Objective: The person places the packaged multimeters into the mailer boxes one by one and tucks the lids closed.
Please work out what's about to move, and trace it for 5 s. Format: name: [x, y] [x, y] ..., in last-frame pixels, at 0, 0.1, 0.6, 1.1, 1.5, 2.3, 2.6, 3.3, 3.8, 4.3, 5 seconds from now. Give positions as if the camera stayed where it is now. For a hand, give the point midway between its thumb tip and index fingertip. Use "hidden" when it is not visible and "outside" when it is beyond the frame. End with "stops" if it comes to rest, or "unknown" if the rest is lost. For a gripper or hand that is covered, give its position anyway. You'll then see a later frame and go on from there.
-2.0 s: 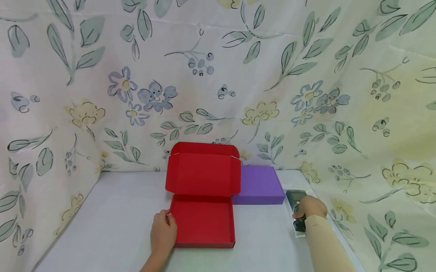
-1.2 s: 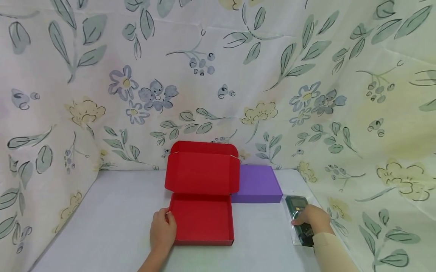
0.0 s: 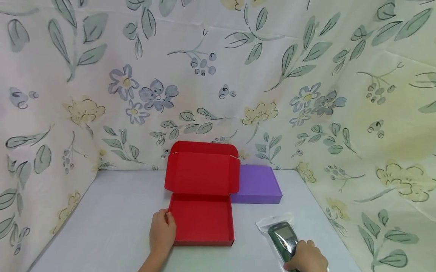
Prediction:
red mailer box: [202, 204] [202, 204] [202, 204] [202, 204] [201, 205] [202, 204] [202, 204] [200, 202] [200, 193] stops
green multimeter in plastic pouch: [289, 246] [287, 246] [279, 249] [278, 248] [276, 245] [267, 234] [259, 232] [238, 224] [224, 220] [212, 216] [203, 214]
right hand: [292, 263] [291, 264] [285, 256] [278, 253] [278, 251] [267, 239] [258, 235] [237, 226] [222, 223] [210, 219] [201, 217]

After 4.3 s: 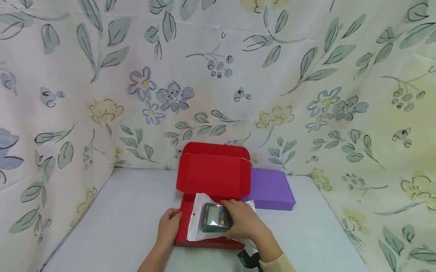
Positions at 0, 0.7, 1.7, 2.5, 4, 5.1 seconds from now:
green multimeter in plastic pouch: [223, 219] [214, 216] [212, 219] [210, 221] [213, 224] [213, 224]
left hand: [180, 213] [180, 213] [180, 212] [180, 213] [178, 179] [191, 182]
right hand: [221, 222] [213, 219] [208, 221] [207, 224] [250, 185] [237, 190]

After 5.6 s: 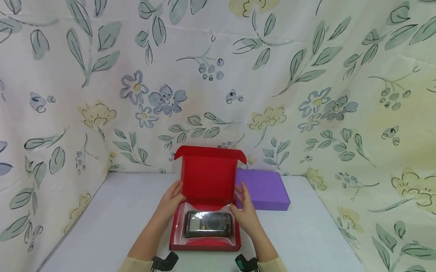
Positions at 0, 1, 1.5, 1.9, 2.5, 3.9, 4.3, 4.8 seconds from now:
red mailer box: [207, 202] [206, 211] [206, 218] [205, 222] [205, 223] [205, 227] stops
left hand: [181, 189] [169, 198] [168, 201] [172, 208] [173, 212] [172, 219] [173, 222] [173, 224]
right hand: [235, 194] [244, 201] [244, 206] [240, 211] [236, 217] [237, 226] stops

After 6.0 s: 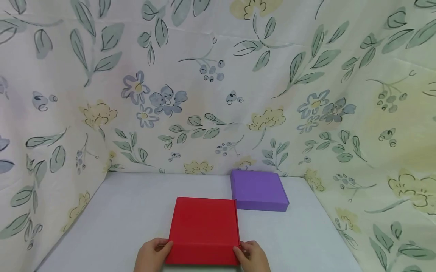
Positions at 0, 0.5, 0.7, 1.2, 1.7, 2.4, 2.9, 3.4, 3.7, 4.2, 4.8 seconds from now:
red mailer box: [204, 228] [204, 229] [204, 229] [204, 229] [205, 229] [205, 225] [204, 225] [201, 222] [200, 214] [203, 198] [206, 190]
left hand: [171, 246] [170, 246] [170, 246] [170, 246] [173, 248] [176, 249] [174, 249] [171, 246] [170, 236] [175, 216] [180, 205]
right hand: [236, 248] [236, 248] [235, 249] [236, 248] [233, 249] [232, 250] [230, 249] [228, 242] [226, 230] [227, 213] [229, 204]

